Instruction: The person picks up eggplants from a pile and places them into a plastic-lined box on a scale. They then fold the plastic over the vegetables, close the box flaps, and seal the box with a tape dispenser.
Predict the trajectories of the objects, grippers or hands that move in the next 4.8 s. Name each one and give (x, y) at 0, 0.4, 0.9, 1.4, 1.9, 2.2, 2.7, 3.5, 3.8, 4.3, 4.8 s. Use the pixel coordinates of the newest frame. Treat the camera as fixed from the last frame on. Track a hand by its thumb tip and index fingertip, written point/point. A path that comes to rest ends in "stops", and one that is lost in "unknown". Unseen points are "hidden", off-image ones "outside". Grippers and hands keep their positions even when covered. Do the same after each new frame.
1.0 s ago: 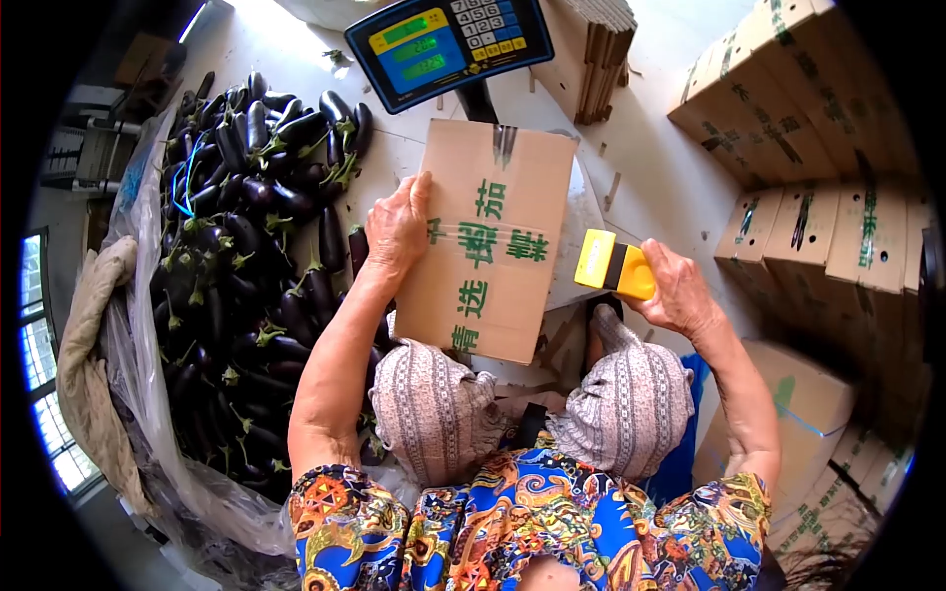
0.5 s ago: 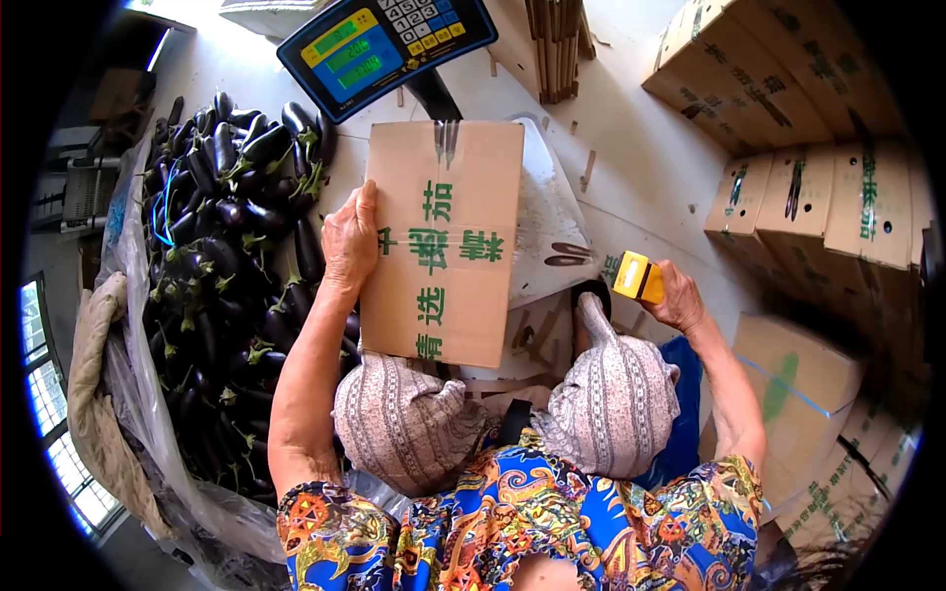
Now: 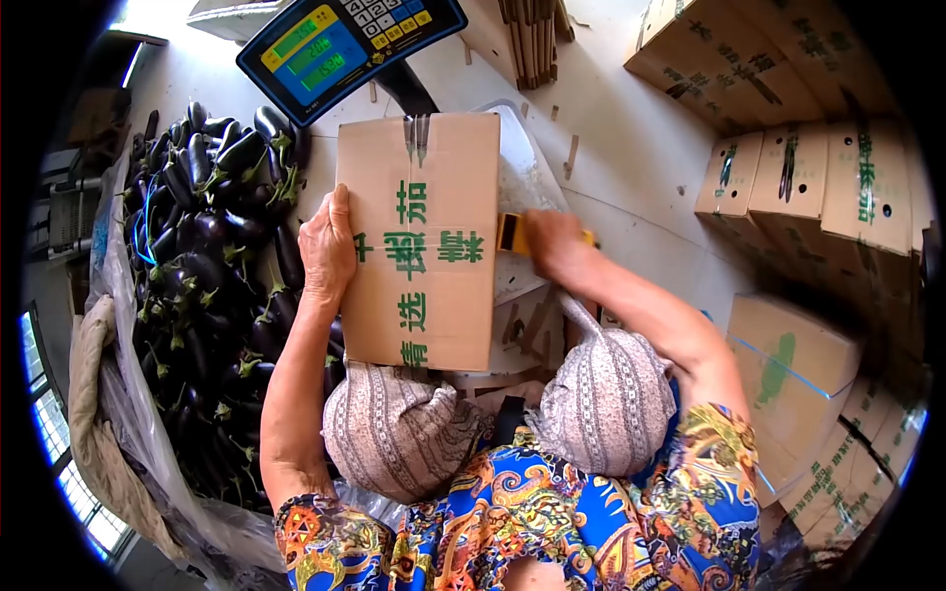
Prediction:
cardboard box with green print: (418, 241) (453, 237) (542, 253) (472, 264) (516, 235) (512, 237) (522, 237) (522, 237) (522, 237) (522, 237) (532, 241)
yellow tape dispenser: (532, 235) (606, 237) (659, 171) (507, 200) (689, 231) (662, 240) (529, 268) (453, 279) (431, 272) (427, 261) (429, 262)
left hand: (342, 190)/(347, 195) (374, 189)/(364, 148) (539, 255)/(554, 199) (376, 274)/(404, 280) (399, 173)/(397, 144) (397, 188)/(373, 152) (377, 257)/(437, 249) (286, 238)/(296, 249) (280, 232)/(295, 242) (351, 227)/(359, 229) (406, 224)/(405, 223)
right hand: (541, 244)/(537, 230) (598, 248)/(608, 225) (678, 161)/(649, 147) (497, 188)/(498, 177) (720, 225)/(671, 200) (653, 288)/(669, 212) (512, 338)/(554, 240) (478, 328)/(491, 261) (457, 316)/(460, 246) (454, 298)/(447, 236) (446, 296)/(443, 240)

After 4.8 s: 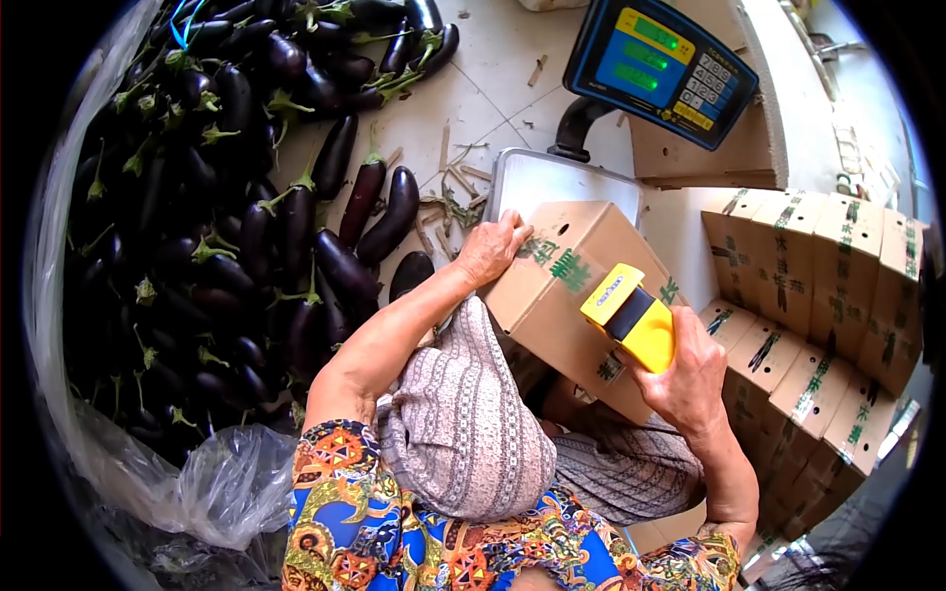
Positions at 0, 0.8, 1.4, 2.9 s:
cardboard box with green print: (587, 303) (588, 301) (590, 310) (614, 324)
yellow tape dispenser: (631, 318) (640, 323) (653, 343) (632, 379)
left hand: (527, 229)/(519, 225) (548, 199)/(545, 190) (623, 227)/(612, 177) (631, 218)/(609, 186)
right hand: (627, 352)/(667, 317) (636, 359)/(674, 319) (667, 374)/(694, 344) (628, 389)/(648, 376)

